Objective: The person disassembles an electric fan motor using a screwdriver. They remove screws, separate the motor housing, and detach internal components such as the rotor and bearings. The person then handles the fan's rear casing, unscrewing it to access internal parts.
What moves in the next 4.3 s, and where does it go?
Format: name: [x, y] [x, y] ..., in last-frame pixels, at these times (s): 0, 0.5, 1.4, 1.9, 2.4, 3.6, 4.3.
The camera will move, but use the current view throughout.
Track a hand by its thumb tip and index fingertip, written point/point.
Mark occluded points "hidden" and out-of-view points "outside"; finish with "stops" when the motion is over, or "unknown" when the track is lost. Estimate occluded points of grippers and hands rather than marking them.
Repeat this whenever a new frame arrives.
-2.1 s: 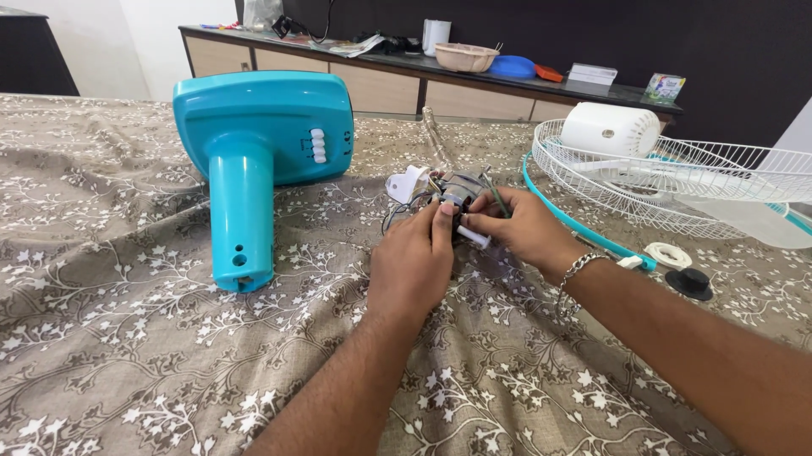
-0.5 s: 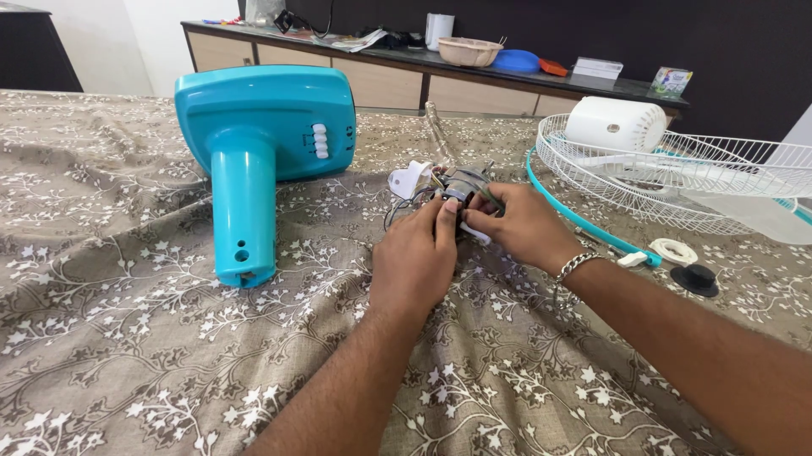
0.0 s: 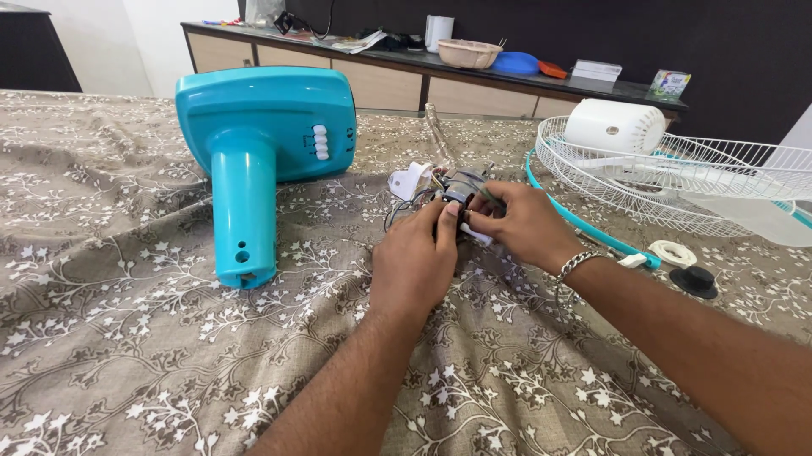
green screwdriver: [490, 200] [568, 198] [574, 226] [533, 209] [508, 209] [539, 203] [564, 223]
white oscillation knob: [478, 234] [480, 234] [464, 222] [470, 211] [467, 208] [493, 208] [531, 230]
black gearbox cover with white shaft: [461, 220] [457, 222] [448, 215] [452, 207] [451, 210] [475, 211] [519, 236]
left hand: [451, 206]/[442, 203] [461, 226]/[451, 208] [453, 252]/[438, 193] [432, 258]/[439, 192] [447, 249]/[446, 191] [472, 255]/[475, 189] [512, 239]/[506, 218]
right hand: [468, 217]/[477, 218] [548, 221]/[555, 218] [553, 242]/[554, 237] [492, 227]/[502, 212] [472, 223]/[475, 206] [511, 205]/[508, 213] [540, 218]/[534, 241]

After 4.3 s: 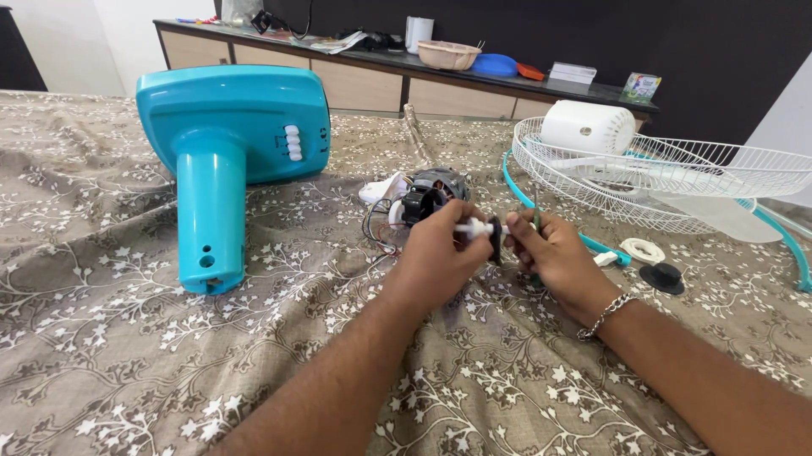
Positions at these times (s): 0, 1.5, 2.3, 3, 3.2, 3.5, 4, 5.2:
green screwdriver: [537, 222] [540, 245] [549, 216] [546, 232] hidden hidden hidden hidden
white oscillation knob: [506, 229] [517, 225] [511, 205] [515, 220] [514, 222] [494, 236] [502, 235] [511, 230]
black gearbox cover with white shaft: [494, 236] [501, 236] [487, 224] [487, 232] [486, 233] [471, 235] [482, 236] [493, 232]
small white gear: [464, 229] [461, 236] [447, 232] hidden hidden hidden hidden hidden
left hand: [485, 239]/[479, 218] [490, 232]/[480, 231] [473, 219]/[469, 246] [473, 222]/[467, 252] [471, 224]/[465, 248] [461, 211]/[460, 240] [457, 200]/[453, 244] [465, 206]/[462, 236]
right hand: [513, 217]/[509, 240] [528, 211]/[517, 227] [529, 222]/[538, 177] [521, 228]/[522, 210] [519, 230]/[518, 214] [512, 235]/[509, 246] [518, 230]/[519, 257] [529, 224]/[522, 250]

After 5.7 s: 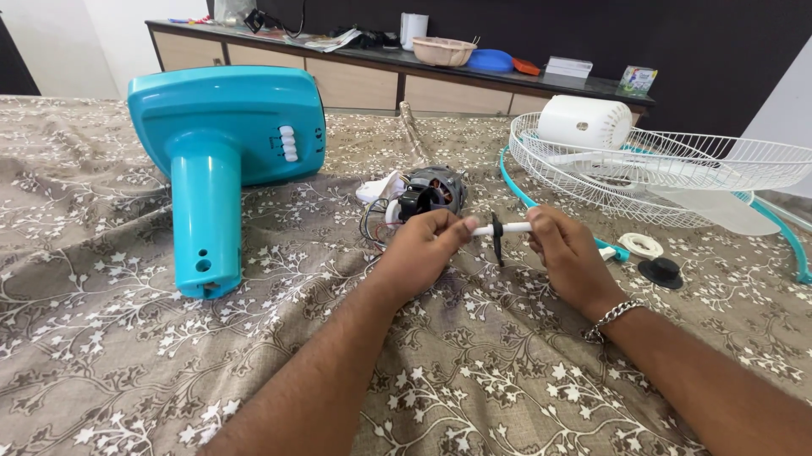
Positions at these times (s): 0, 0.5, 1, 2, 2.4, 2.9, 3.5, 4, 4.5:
white oscillation knob: [516, 228] [520, 225] [521, 229] [538, 203] [532, 227] [543, 220] [533, 228] [563, 190] [571, 191]
black gearbox cover with white shaft: [497, 234] [495, 231] [492, 236] [480, 261] [471, 254] [466, 199] [493, 241] [535, 208] [533, 219]
small white gear: hidden hidden [443, 239] [441, 238] [441, 237] [444, 217] [471, 239] [474, 247] [512, 235]
left hand: [475, 222]/[465, 244] [480, 231]/[476, 237] [482, 231]/[472, 227] [472, 253]/[457, 245] [443, 212]/[451, 222] [444, 207]/[445, 213] [470, 226]/[475, 234] [479, 230]/[477, 239] [525, 240]/[515, 227]
right hand: [536, 217]/[526, 235] [543, 213]/[528, 227] [542, 213]/[532, 234] [534, 210]/[520, 211] [511, 226]/[520, 245] [521, 216]/[510, 226] [511, 228]/[515, 243] [536, 196]/[562, 210] [543, 183]/[555, 200]

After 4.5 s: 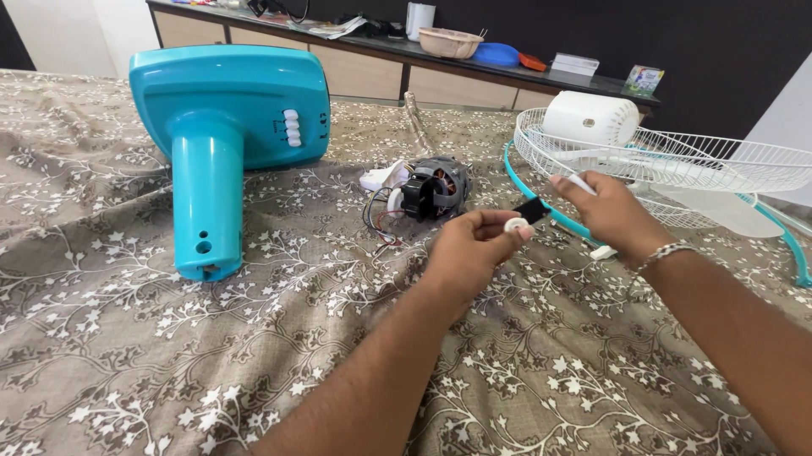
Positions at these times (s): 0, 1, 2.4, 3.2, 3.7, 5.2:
grey fan motor with black gearbox: [431, 187] [431, 187] [436, 188] [436, 188] [440, 186] [478, 196]
green screwdriver: hidden hidden [556, 218] [531, 240] [530, 241] [523, 225]
white oscillation knob: [580, 184] [596, 216] hidden [573, 219] stops
small white gear: [516, 227] [577, 237] stops
left hand: [532, 231]/[522, 219] [514, 247]/[504, 219] [417, 229]/[414, 171] [398, 235]/[393, 177] [414, 227]/[409, 188] [456, 228]/[478, 168]
right hand: [553, 175]/[563, 193] [575, 226]/[575, 234] [528, 223]/[516, 206] [512, 249]/[501, 244] [517, 247]/[501, 240] [498, 220]/[497, 211]

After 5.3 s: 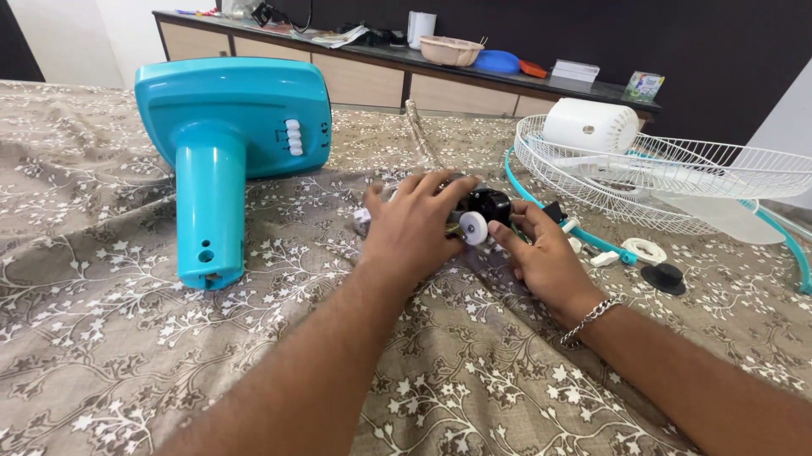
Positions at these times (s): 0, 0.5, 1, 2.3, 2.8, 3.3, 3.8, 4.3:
grey fan motor with black gearbox: [472, 204] [459, 198] [456, 195] [460, 204] stops
green screwdriver: [518, 231] [528, 234] [518, 213] [528, 205] [516, 207] [508, 211] [514, 215] [494, 202]
left hand: [458, 248]/[474, 177] [456, 243]/[456, 173] [451, 237]/[448, 168] [452, 246]/[466, 177] [454, 247]/[466, 176] [453, 245]/[465, 178] [453, 247]/[465, 175] [463, 242]/[456, 172]
right hand: [494, 225]/[495, 214] [517, 223]/[505, 198] [504, 214]/[506, 208] [507, 208]/[529, 208] [509, 204]/[513, 208] [506, 216]/[512, 226] [513, 204]/[495, 230] [502, 205]/[503, 238]

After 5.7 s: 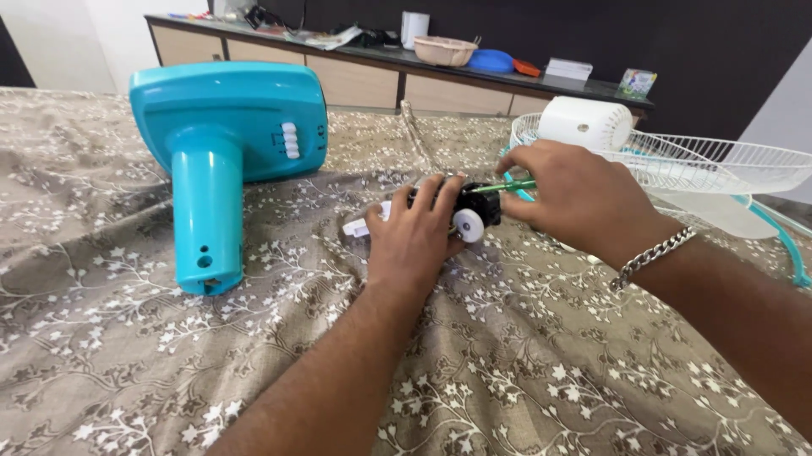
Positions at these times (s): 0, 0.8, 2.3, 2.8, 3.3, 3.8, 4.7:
green screwdriver: [510, 186] [503, 186] [504, 194] [500, 190] [493, 189] [499, 184] [504, 181]
right hand: [507, 199]/[510, 169] [496, 199]/[490, 171] [514, 208]/[500, 188] [501, 209]/[501, 181] [503, 196]/[497, 178] [511, 192]/[506, 168] [522, 191]/[512, 159]

